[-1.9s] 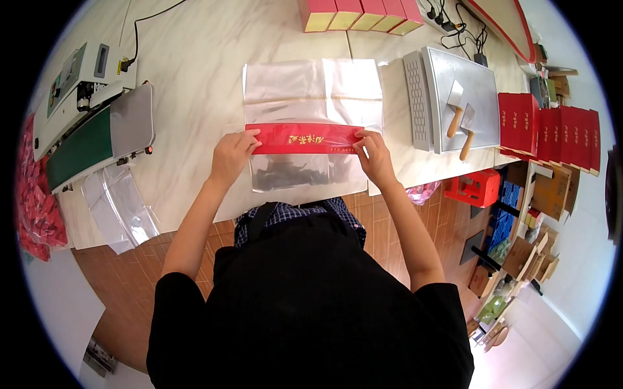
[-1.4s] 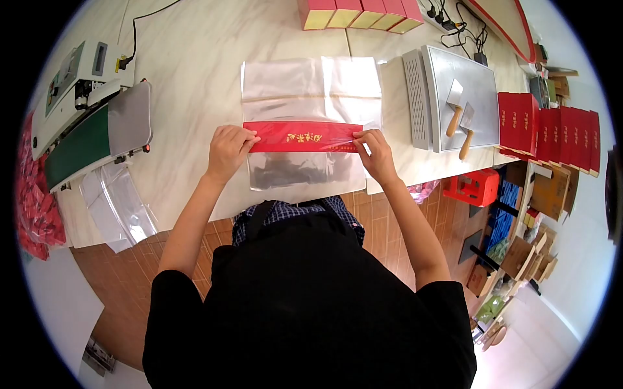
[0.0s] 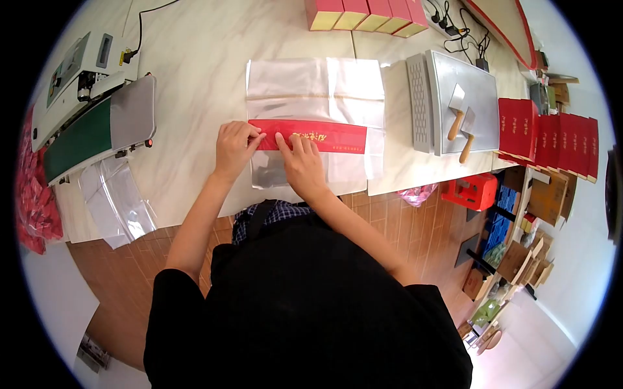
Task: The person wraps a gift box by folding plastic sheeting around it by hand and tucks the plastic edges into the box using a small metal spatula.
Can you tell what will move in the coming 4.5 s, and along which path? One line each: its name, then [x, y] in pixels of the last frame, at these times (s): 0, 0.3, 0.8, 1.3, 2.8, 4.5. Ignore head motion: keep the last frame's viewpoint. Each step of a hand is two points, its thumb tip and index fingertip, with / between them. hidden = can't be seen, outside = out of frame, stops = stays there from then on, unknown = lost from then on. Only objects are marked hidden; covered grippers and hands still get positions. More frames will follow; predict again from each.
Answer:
metal spatula with wooden handle: [458, 110] [458, 110] [458, 110] [458, 110] [319, 143] [356, 152]
left hand: [262, 134]/[253, 136] [209, 123]/[205, 123] [265, 133]/[264, 116] [270, 131]/[269, 119] [275, 130]/[268, 121] [276, 129]/[268, 121]
right hand: [288, 157]/[281, 134] [286, 155]/[281, 130] [286, 154]/[283, 130] [285, 149]/[283, 131] [349, 147]/[342, 137] [353, 172]/[359, 178]

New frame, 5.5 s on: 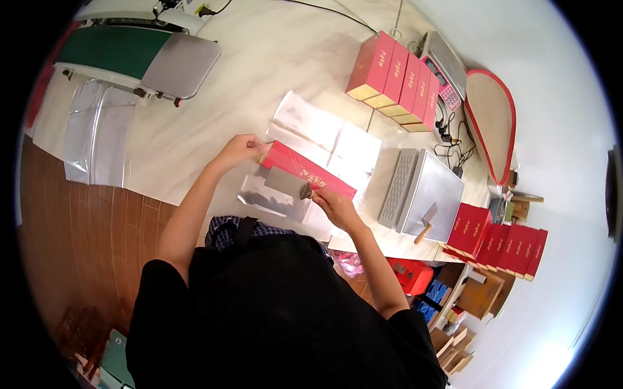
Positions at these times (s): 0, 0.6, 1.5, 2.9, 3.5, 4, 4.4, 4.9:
clear plastic wrapping sheet: [306, 173] [298, 172] [310, 175] [314, 180] [313, 180] [316, 182] [316, 182] [323, 185]
metal spatula with wooden handle: [295, 186] [312, 160] [288, 172] [292, 180] [267, 159] [397, 172] [429, 197] [425, 201]
left hand: [265, 146]/[263, 149] [264, 146]/[260, 149] [261, 138]/[259, 149] [258, 148]/[260, 160] [253, 149]/[262, 153] [237, 139]/[247, 148] [256, 141]/[258, 148] [264, 156]/[257, 158]
right hand: [314, 200]/[314, 193] [326, 176]/[327, 173] [304, 186]/[306, 179] [285, 201]/[291, 207] [263, 181]/[270, 188] [397, 186]/[391, 184] [430, 204]/[422, 207] [354, 197]/[347, 200]

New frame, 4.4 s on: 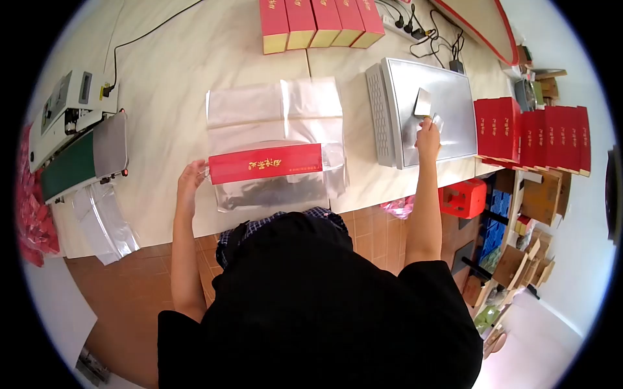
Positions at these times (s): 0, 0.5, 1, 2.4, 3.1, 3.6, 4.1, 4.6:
red gift box with gold ends: [265, 163] [265, 164] [265, 165] [228, 178] [284, 173] [272, 167] [263, 167] [263, 168]
clear plastic wrapping sheet: [265, 163] [271, 163] [272, 164] [246, 177] [314, 179] [304, 172] [270, 169] [262, 167]
metal spatula with wooden handle: [437, 126] [437, 126] [437, 126] [437, 126] [437, 138] [440, 130] [332, 179] [315, 176]
left hand: [190, 161]/[203, 162] [205, 169]/[205, 172] [205, 169]/[206, 173] [173, 193]/[202, 161] [276, 168]/[262, 170] [277, 167]/[267, 175] [268, 167]/[259, 172] [274, 183]/[266, 178]
right hand: [426, 119]/[421, 125] [316, 156]/[315, 162] [317, 158]/[312, 164] [270, 187]/[269, 151] [435, 149]/[443, 151] [446, 149]/[444, 145] [369, 191]/[368, 181] [349, 190]/[349, 182]

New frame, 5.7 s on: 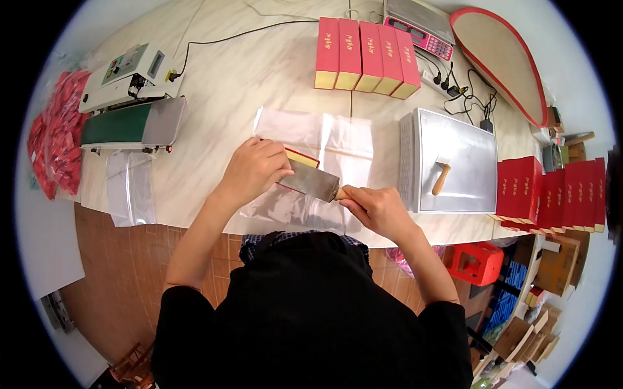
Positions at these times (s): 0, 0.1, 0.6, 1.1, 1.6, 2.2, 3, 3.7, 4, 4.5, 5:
red gift box with gold ends: [290, 163] [291, 164] [287, 165] [294, 167] [292, 164] [290, 169] [284, 166] [305, 160] [340, 166] [322, 173] [267, 171]
clear plastic wrapping sheet: [290, 163] [291, 164] [289, 166] [296, 168] [292, 164] [290, 169] [284, 166] [305, 160] [340, 166] [320, 177] [267, 171]
metal spatula with wooden handle: [319, 185] [320, 184] [347, 173] [320, 204] [319, 174] [318, 164] [374, 176] [463, 186] [462, 193] stops
left hand: [289, 173]/[280, 169] [289, 174]/[279, 169] [284, 182]/[276, 177] [293, 168]/[284, 162] [285, 160]/[281, 157] [302, 154]/[305, 141] [243, 146]/[225, 108] [301, 176]/[279, 139] [335, 202]/[311, 161] [279, 150]/[301, 141] [221, 165]/[238, 152]
right hand: [341, 204]/[346, 196] [342, 202]/[347, 194] [370, 199]/[374, 187] [349, 219]/[350, 210] [350, 196]/[354, 189] [345, 186]/[351, 181] [403, 189]/[400, 187] [445, 188]/[456, 184] [312, 201]/[349, 170] [318, 206]/[348, 176] [289, 200]/[302, 157]

